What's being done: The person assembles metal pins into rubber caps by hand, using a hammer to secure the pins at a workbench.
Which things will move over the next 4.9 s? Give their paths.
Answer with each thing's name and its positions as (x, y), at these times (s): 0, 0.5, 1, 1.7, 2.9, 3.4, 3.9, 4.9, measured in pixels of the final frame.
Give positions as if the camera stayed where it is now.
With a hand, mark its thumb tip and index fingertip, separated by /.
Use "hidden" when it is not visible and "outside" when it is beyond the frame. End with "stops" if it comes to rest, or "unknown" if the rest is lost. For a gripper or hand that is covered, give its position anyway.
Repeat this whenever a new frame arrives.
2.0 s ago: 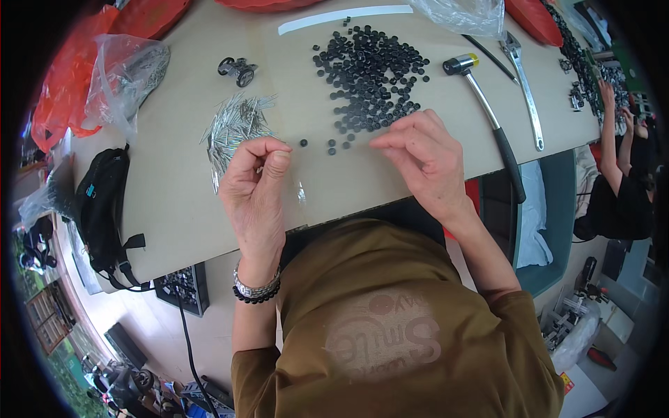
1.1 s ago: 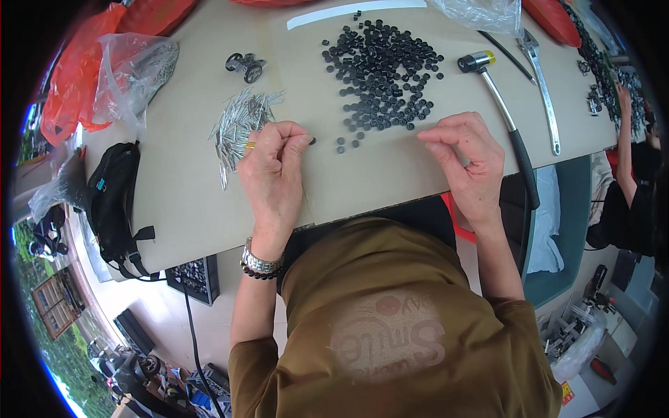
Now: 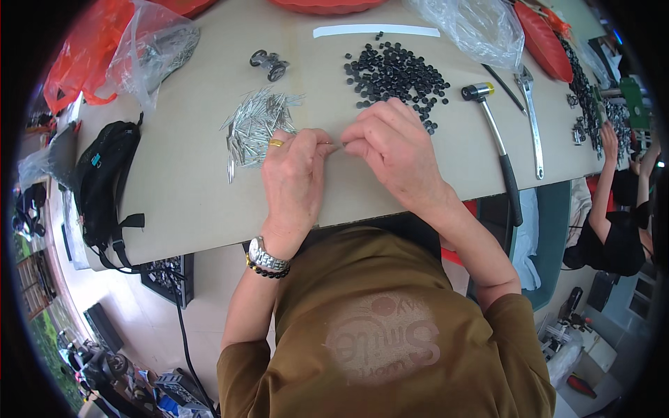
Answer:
hammer with yellow and black head: (501, 145) (501, 145) (501, 145) (491, 126) (395, 142) (491, 135) (499, 145) hidden
small black rubber cap: hidden hidden hidden hidden (330, 141) (329, 134) (323, 11) hidden
left hand: (323, 145)/(323, 143) (323, 144)/(328, 136) (333, 150)/(334, 147) (331, 155)/(335, 148) (324, 146)/(325, 141) (328, 139)/(323, 135) (332, 18)/(332, 24) (218, 260)/(220, 275)
right hand: (346, 149)/(355, 142) (334, 146)/(343, 138) (348, 145)/(346, 140) (459, 107)/(465, 83) (394, 157)/(376, 121) (477, 125)/(477, 100) (482, 124)/(488, 105) (433, 115)/(431, 81)

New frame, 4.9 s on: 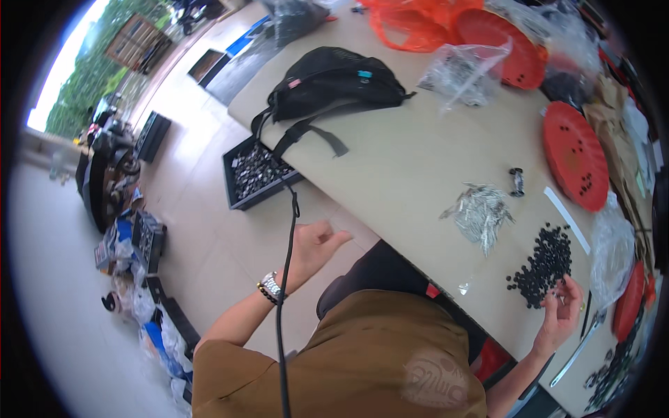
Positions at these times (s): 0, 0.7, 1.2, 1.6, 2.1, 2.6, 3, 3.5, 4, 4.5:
black waist bag: (337, 82) (337, 82) (336, 82) (348, 80) (390, 93) (399, 95) (418, 97) (425, 98) (431, 96) (432, 93)
clear plastic bag of metal pins: (463, 75) (463, 75) (463, 75) (463, 75) (463, 75) (460, 80) (498, 73) (523, 86) (538, 108) (539, 120)
thin metal pin: hidden hidden hidden (535, 266) (469, 117) (470, 33) hidden hidden hidden hidden
left hand: (347, 234)/(333, 244) (289, 172)/(283, 184) (271, 97)/(278, 105) (269, 97)/(271, 108) (311, 94)/(320, 100) (317, 97)/(330, 101) (349, 75)/(364, 78) (366, 70)/(377, 61) (383, 78)/(380, 56) (401, 105)/(387, 70)
right hand: (547, 295)/(564, 276) (543, 296)/(561, 278) (538, 308)/(556, 293) (524, 280)/(541, 253) (463, 136)/(464, 114) (463, 42)/(476, 24) (524, 24)/(542, 15) (563, 36)/(580, 31) (591, 60)/(607, 60) (620, 134)/(638, 125)

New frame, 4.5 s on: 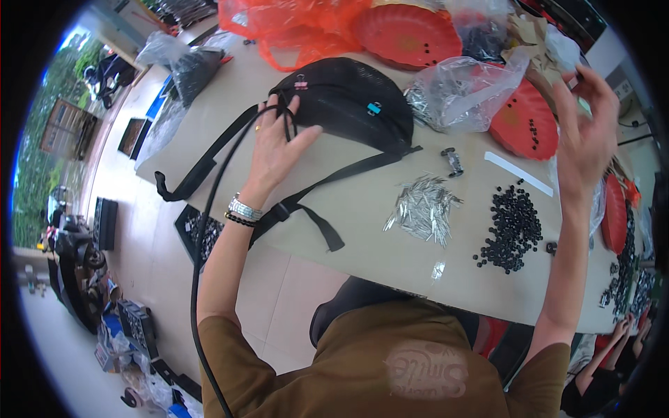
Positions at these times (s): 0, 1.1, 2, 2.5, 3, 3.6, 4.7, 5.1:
black waist bag: (345, 101) (346, 105) (346, 104) (342, 104) (341, 110) (342, 102) (337, 113) (349, 101)
small black rubber cap: hidden (579, 237) (559, 247) hidden hidden hidden hidden hidden
left hand: (315, 129)/(292, 97) (168, 165)/(156, 157) (266, 222)/(258, 216) (242, 193)/(254, 170) (276, 143)/(265, 146) (223, 192)/(229, 187) (280, 215)/(282, 213) (257, 131)/(259, 125)
right hand: (557, 81)/(576, 63) (567, 247)/(576, 229) (543, 257)/(559, 238) (441, 185)/(439, 169) (269, 244)/(263, 219) (272, 230)/(253, 218) (295, 218)/(296, 205) (336, 212)/(331, 191)

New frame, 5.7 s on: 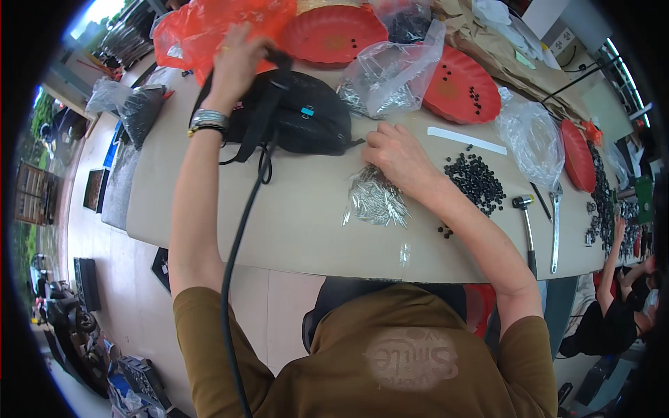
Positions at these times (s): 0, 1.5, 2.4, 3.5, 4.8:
small wheeled toy chassis: hidden (417, 165) (439, 254) (449, 260) (443, 250)
thin metal pin: hidden (454, 202) hidden (452, 261) hidden
left hand: (250, 41)/(253, 30) (421, 166)/(409, 147) (446, 265)/(440, 240) (437, 257)/(441, 251) (437, 259)/(443, 227)
right hand: (377, 160)/(374, 161) (456, 205)/(457, 197) (452, 262)/(462, 255) (447, 264)/(461, 261) (452, 251)/(458, 243)

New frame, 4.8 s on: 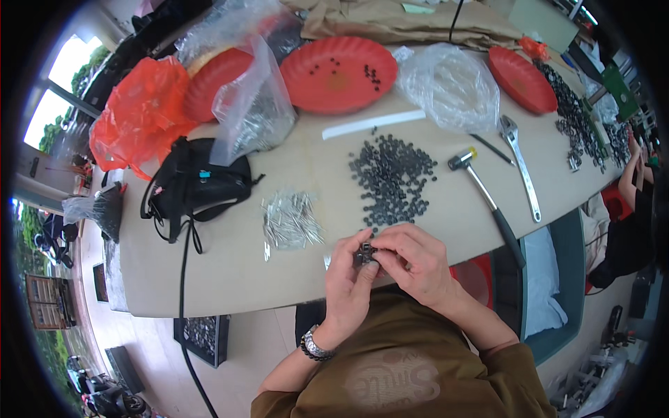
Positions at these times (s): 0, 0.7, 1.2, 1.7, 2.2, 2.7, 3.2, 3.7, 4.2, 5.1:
small wheeled toy chassis: (364, 254) (341, 214) (333, 206) (307, 156) (321, 131) stops
small black rubber cap: hidden hidden (344, 183) (351, 107) (356, 63) (356, 63) hidden hidden hidden hidden
left hand: (373, 262)/(366, 228) (347, 222)/(337, 179) (338, 216)/(327, 178) (306, 156)/(304, 140) (293, 122)/(284, 125) (293, 115)/(291, 133) (339, 238)/(335, 231) (316, 231)/(317, 224) (311, 228)/(314, 229) (325, 222)/(333, 215)
right hand: (381, 250)/(380, 241) (354, 204)/(358, 192) (350, 188)/(359, 177) (362, 89)/(373, 80) (460, 163)/(466, 158) (432, 180)/(439, 173) (437, 202)/(442, 198) (442, 203)/(444, 191) (440, 212)/(440, 202) (384, 238)/(381, 231)

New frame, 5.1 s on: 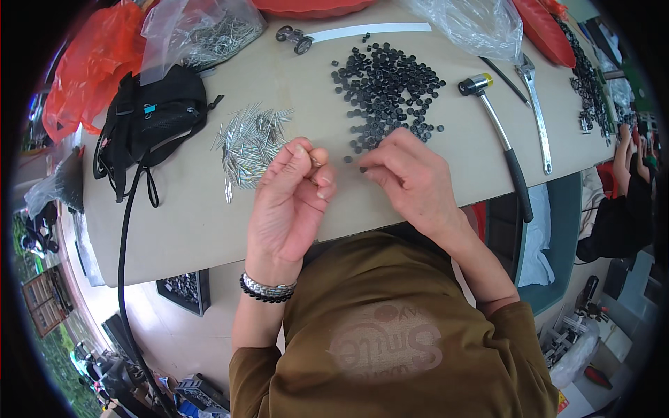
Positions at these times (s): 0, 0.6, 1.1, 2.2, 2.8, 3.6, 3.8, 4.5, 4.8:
thin metal pin: (313, 162) (342, 164) (357, 172) hidden hidden hidden hidden (366, 169) (367, 172)
left hand: (297, 152)/(308, 141) (336, 162)/(345, 157) (342, 168)/(347, 164) (347, 166)/(344, 160) (347, 166)/(346, 161) (346, 168)/(360, 159) (353, 168)/(361, 161) (351, 177)/(353, 173) (354, 176)/(355, 172)
right hand: (373, 170)/(370, 162) (358, 172)/(363, 170) (363, 175)/(373, 176) (484, 137)/(482, 130) (477, 141)/(476, 132) (371, 154)/(369, 152) (374, 154)/(374, 152) (379, 163)/(380, 156) (376, 164)/(380, 160)

